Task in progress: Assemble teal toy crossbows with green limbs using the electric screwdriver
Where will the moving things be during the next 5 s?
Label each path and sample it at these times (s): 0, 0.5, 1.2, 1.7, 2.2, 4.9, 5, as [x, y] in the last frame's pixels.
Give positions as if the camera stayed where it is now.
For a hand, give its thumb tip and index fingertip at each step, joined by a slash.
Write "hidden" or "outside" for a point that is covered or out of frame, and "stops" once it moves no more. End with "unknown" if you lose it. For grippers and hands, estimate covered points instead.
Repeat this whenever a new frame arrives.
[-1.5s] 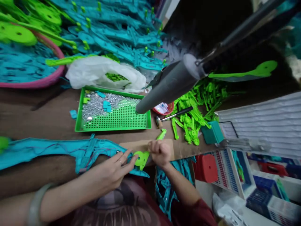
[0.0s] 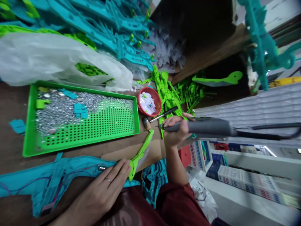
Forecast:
grey electric screwdriver: [201, 127] [188, 124] [156, 89] [209, 117] hidden outside hidden
left hand: [118, 185]/[131, 169] [117, 186]/[132, 169] [118, 183]/[129, 168] [116, 182]/[129, 166] [116, 183]/[130, 167] [121, 178]/[131, 165] [121, 178]/[132, 165]
right hand: [186, 119]/[186, 114] [173, 123]/[173, 120] [124, 85]/[124, 81] [170, 115]/[166, 105] unknown

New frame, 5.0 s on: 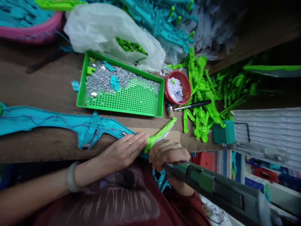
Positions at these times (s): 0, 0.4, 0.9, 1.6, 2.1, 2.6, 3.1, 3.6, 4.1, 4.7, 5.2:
teal crossbow body half with wiring: [90, 128] [90, 128] [90, 128] [90, 128] [90, 128] [90, 127] [98, 126] [96, 126] [98, 126] [104, 121] [102, 122]
left hand: [137, 150]/[148, 143] [136, 150]/[146, 142] [137, 152]/[147, 143] [138, 152]/[148, 143] [137, 150]/[148, 143] [43, 154]/[62, 135] [58, 135]/[73, 123] [64, 131]/[75, 122] [72, 131]/[90, 124] [89, 142]/[101, 135] [79, 139]/[86, 132]
right hand: [167, 183]/[165, 167] [159, 193]/[159, 170] [159, 183]/[161, 162] [156, 173]/[156, 170] [174, 190]/[168, 170] [101, 174]/[112, 154] [93, 142]/[93, 139] [91, 158]/[90, 148] [98, 146]/[93, 143] [106, 124]/[106, 126] [107, 125]/[107, 126]

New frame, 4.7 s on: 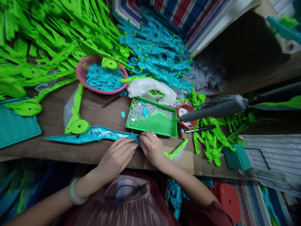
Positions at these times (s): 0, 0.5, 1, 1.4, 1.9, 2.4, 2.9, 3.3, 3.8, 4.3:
teal crossbow body half with wiring: [134, 139] [132, 139] [126, 139] [129, 142] [131, 140] stops
left hand: [132, 151]/[139, 147] [127, 148]/[133, 144] [114, 145]/[122, 141] [115, 147]/[124, 141] [131, 147]/[135, 144] [134, 153]/[139, 146] [139, 148]/[143, 140] [136, 144]/[139, 143] [133, 148]/[137, 145] [138, 150]/[139, 146]
right hand: [140, 140]/[139, 141] [139, 141]/[139, 142] [121, 151]/[125, 143] [145, 162]/[144, 153] [150, 147]/[146, 143] [147, 142]/[145, 144] [146, 142]/[144, 143] [147, 151]/[144, 150] [151, 145]/[150, 147] [150, 148]/[149, 147]

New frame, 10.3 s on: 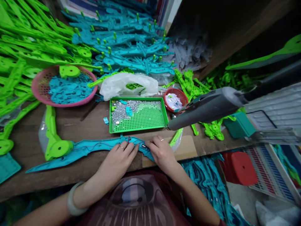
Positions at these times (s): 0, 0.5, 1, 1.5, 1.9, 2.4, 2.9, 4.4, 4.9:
teal crossbow cover shell: hidden hidden hidden hidden hidden hidden hidden outside [36, 101]
left hand: [128, 153]/[137, 145] [129, 153]/[138, 144] [130, 153]/[138, 144] [130, 153]/[138, 144] [131, 155]/[139, 144] [135, 158]/[138, 147] [128, 159]/[129, 150] outside outside
right hand: [149, 145]/[145, 145] [152, 151]/[148, 150] [153, 151]/[149, 153] [153, 153]/[149, 152] [156, 158]/[149, 152] [127, 140]/[131, 141] [128, 146]/[132, 145] unknown

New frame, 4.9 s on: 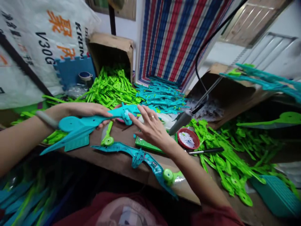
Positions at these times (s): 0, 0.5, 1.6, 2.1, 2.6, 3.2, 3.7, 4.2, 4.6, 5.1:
teal crossbow cover shell: [125, 113] [131, 143] [137, 153] [138, 152] [137, 155] [138, 153] [138, 156] [149, 155] [149, 155] [142, 152]
right hand: [137, 130]/[129, 116] [135, 153]/[127, 141] [146, 157]/[139, 143] [143, 159]/[139, 144] [146, 162]/[143, 149] [155, 174]/[153, 162] [191, 193]/[187, 188] [183, 182]/[175, 179] [171, 182]/[167, 178] [189, 176]/[187, 168]

